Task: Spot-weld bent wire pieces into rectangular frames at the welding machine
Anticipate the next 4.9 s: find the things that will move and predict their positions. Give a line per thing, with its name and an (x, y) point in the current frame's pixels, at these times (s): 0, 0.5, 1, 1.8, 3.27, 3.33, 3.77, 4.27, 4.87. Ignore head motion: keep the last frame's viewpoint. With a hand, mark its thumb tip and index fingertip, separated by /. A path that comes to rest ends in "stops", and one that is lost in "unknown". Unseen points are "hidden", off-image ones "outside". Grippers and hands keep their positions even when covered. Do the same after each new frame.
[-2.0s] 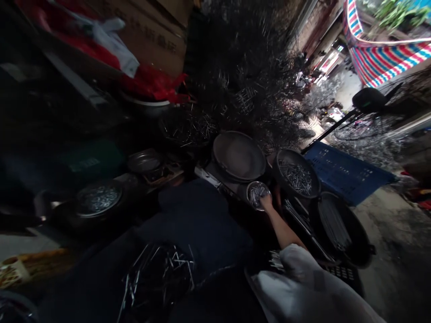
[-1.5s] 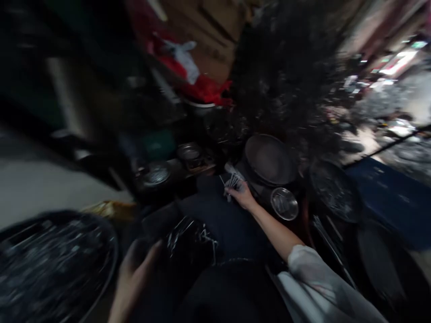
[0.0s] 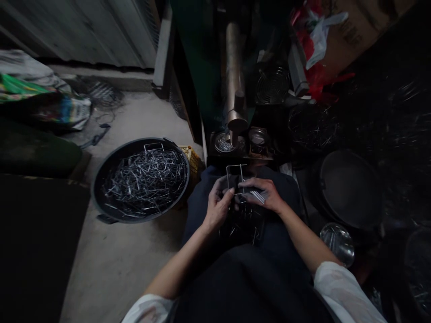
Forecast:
bunch of short straight wire rods: (257, 196) (257, 190) (257, 192) (256, 181) (255, 152) (255, 152) (256, 149) (275, 182) (272, 181)
bent wire frame: (234, 179) (233, 174) (232, 176) (229, 165) (223, 136) (223, 136) (222, 133) hidden hidden
left hand: (235, 188)/(232, 177) (234, 182)/(230, 172) (233, 185)/(229, 174) (230, 175)/(225, 164) (223, 141)/(221, 136) (223, 141)/(221, 136) (223, 140)/(219, 135) (169, 184)/(152, 180) (222, 217)/(223, 219)
right hand: (243, 198)/(240, 186) (242, 192)/(239, 181) (242, 194)/(238, 183) (240, 183)/(236, 173) (239, 149)/(240, 150) (239, 149)/(239, 150) (241, 151)/(242, 148) (267, 188)/(271, 185) (266, 186)/(271, 186)

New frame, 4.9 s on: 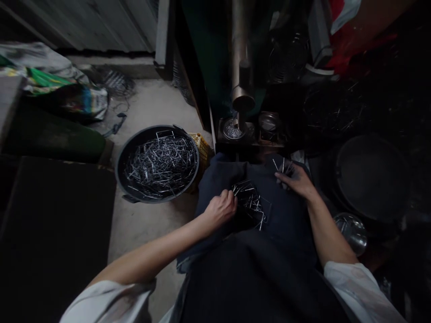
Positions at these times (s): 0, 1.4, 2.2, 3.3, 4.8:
bunch of short straight wire rods: (281, 168) (263, 180) (261, 171) (258, 159) (287, 177)
bent wire frame: hidden (239, 163) (239, 157) (237, 148) hidden
left hand: (230, 201)/(231, 203) (237, 173)/(235, 165) (235, 165)/(233, 157) (232, 155)/(230, 148) unknown
right hand: (274, 173)/(279, 172) (246, 181)/(244, 170) (243, 174)/(241, 164) (242, 163)/(239, 155) (278, 180)/(278, 180)

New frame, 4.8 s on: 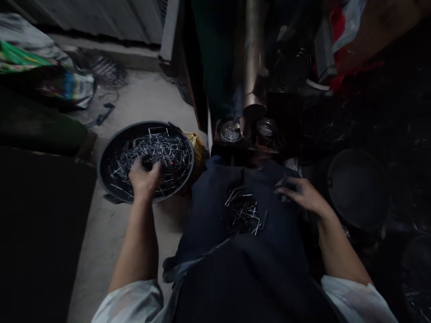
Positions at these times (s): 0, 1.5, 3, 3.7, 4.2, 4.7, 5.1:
bunch of short straight wire rods: (286, 186) (265, 188) (264, 172) (267, 147) (266, 141) (284, 171) (277, 171)
bent wire frame: hidden (241, 172) (237, 155) (235, 130) (234, 121) hidden hidden
right hand: (278, 188)/(277, 188) (249, 191)/(245, 177) (246, 175)/(242, 161) (248, 146)/(252, 147) (250, 137)/(250, 137) (276, 175)/(279, 172) (271, 174)/(278, 174)

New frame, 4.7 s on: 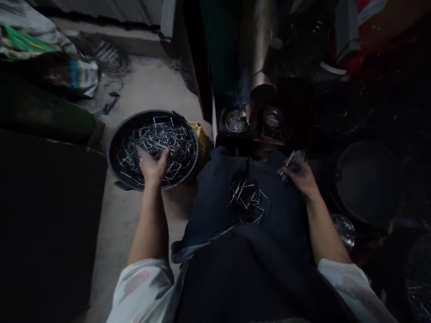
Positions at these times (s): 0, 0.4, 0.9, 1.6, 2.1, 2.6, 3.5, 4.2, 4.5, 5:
bunch of short straight wire rods: (290, 161) (283, 162) (286, 163) (268, 177) (267, 170) (268, 169) (264, 160) (270, 139) (274, 129) (280, 138)
bent wire frame: hidden hidden hidden (247, 156) (245, 151) (243, 149) (241, 142) (240, 124) (238, 107) (210, 111)
left hand: (173, 147)/(158, 138) (251, 190)/(253, 187) (251, 200)/(249, 201) (247, 163)/(247, 159) (247, 160)/(243, 153) (243, 159)/(241, 153) (241, 151)/(240, 146) (243, 128)/(241, 124) (242, 113)/(240, 108) (211, 120)/(208, 117)
right hand: (281, 166)/(285, 163) (277, 164)/(284, 165) (280, 165)/(284, 165) (253, 177)/(250, 164) (251, 171)/(249, 159) (249, 170)/(247, 158) (249, 163)/(246, 151) (252, 140)/(257, 139) (256, 123)/(257, 128) (265, 139)/(266, 135)

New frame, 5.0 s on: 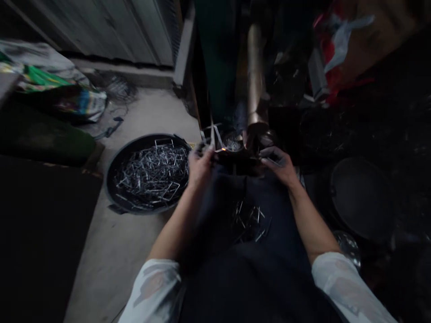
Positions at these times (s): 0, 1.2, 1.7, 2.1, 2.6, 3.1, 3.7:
bent wire frame: hidden (243, 171) (242, 170) (242, 167) (242, 166) (240, 163) (238, 141)
left hand: (213, 146)/(210, 143) (237, 176)/(237, 175) (242, 178)/(240, 170) (243, 175)/(240, 167) (242, 174)/(239, 165) (240, 171)/(238, 162) (240, 147)/(238, 141)
right hand: (261, 161)/(261, 157) (254, 194)/(254, 178) (249, 188)/(248, 173) (248, 186)/(247, 170) (248, 186)/(246, 171) (248, 182)/(245, 167) (250, 156)/(252, 156)

